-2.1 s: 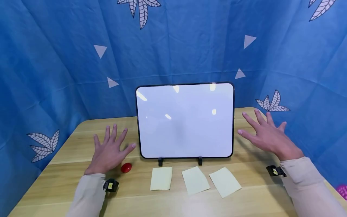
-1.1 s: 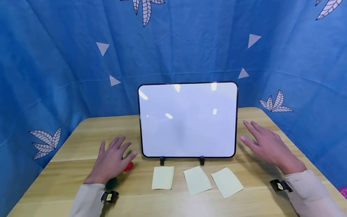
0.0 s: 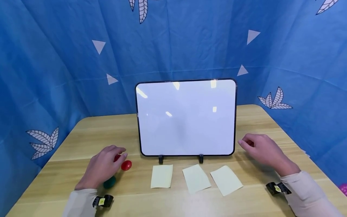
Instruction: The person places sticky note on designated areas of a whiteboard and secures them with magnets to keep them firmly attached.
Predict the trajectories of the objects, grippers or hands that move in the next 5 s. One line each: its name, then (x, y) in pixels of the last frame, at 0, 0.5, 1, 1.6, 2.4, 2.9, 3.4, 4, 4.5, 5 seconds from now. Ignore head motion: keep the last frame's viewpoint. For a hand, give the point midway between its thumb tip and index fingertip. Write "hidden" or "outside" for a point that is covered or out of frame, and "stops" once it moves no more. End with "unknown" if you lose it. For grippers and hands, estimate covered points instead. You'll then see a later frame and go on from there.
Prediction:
pale yellow sticky note: (226, 180) (226, 180) (226, 180) (226, 180) (227, 180) (226, 179) (227, 178) (225, 173) (223, 164) (222, 161)
left hand: (124, 154) (123, 158) (126, 160) (129, 163) (129, 166) (129, 166) (128, 167) (127, 167) (128, 165) (128, 162)
right hand: (239, 145) (235, 151) (228, 159) (225, 165) (226, 169) (228, 169) (232, 169) (232, 166) (230, 158) (228, 154)

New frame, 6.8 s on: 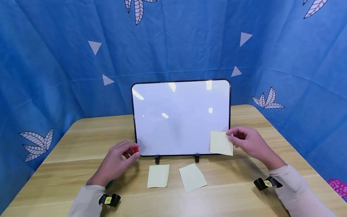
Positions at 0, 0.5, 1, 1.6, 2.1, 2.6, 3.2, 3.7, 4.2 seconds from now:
pale yellow sticky note: (221, 143) (223, 135) (219, 128) (217, 124) (221, 119) stops
round red magnet: (136, 149) (141, 149) (148, 148) (156, 144) (161, 144) (163, 144) (171, 143) (179, 133) (184, 125)
left hand: (137, 151) (142, 152) (149, 152) (157, 148) (163, 147) (164, 147) (172, 146) (180, 136) (184, 127)
right hand: (226, 137) (228, 128) (224, 120) (222, 117) (225, 111) stops

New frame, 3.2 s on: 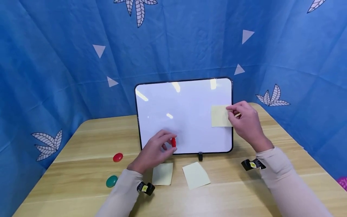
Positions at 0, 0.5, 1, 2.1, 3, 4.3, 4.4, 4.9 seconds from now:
round red magnet: (173, 142) (181, 132) (186, 125) (197, 117) (207, 111) (222, 106) stops
left hand: (174, 145) (182, 135) (186, 126) (197, 118) (207, 112) (222, 107) stops

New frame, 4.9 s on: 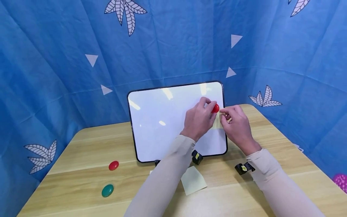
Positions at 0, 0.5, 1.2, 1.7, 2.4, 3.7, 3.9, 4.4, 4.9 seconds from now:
left hand: (215, 109) (215, 109) (215, 110) (208, 115) (196, 131) (171, 153) (168, 155) (147, 151) (127, 145)
right hand: (219, 113) (220, 113) (221, 113) (219, 114) (200, 128) (185, 164) (185, 166) (187, 169) (188, 172)

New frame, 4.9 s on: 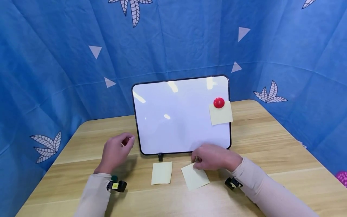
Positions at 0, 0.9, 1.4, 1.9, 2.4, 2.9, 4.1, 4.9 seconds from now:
pale yellow sticky note: (195, 176) (196, 175) (196, 174) (196, 172) (194, 168) (192, 166) (190, 161) (189, 159)
left hand: (131, 139) (117, 145) (116, 150) (116, 153) (119, 156) stops
right hand: (192, 167) (194, 167) (195, 165) (194, 164) (191, 161) (190, 158) (188, 155) (186, 152)

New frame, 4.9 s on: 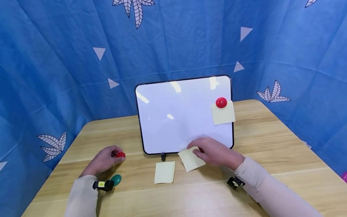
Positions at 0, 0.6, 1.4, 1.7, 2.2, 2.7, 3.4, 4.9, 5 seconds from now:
pale yellow sticky note: (191, 159) (191, 156) (191, 151) (190, 149) (192, 142) (192, 136) (193, 132) (195, 124) (195, 124)
round red magnet: (120, 156) (121, 155) (121, 153) (121, 152) (121, 151) (121, 150) (123, 148) (137, 138) (138, 137)
left hand: (121, 157) (121, 157) (121, 155) (121, 154) (121, 152) (120, 152) (123, 149) (137, 139) (138, 139)
right hand: (188, 152) (188, 149) (189, 145) (190, 146) (192, 140) (194, 134) (196, 131) (199, 127) (200, 127)

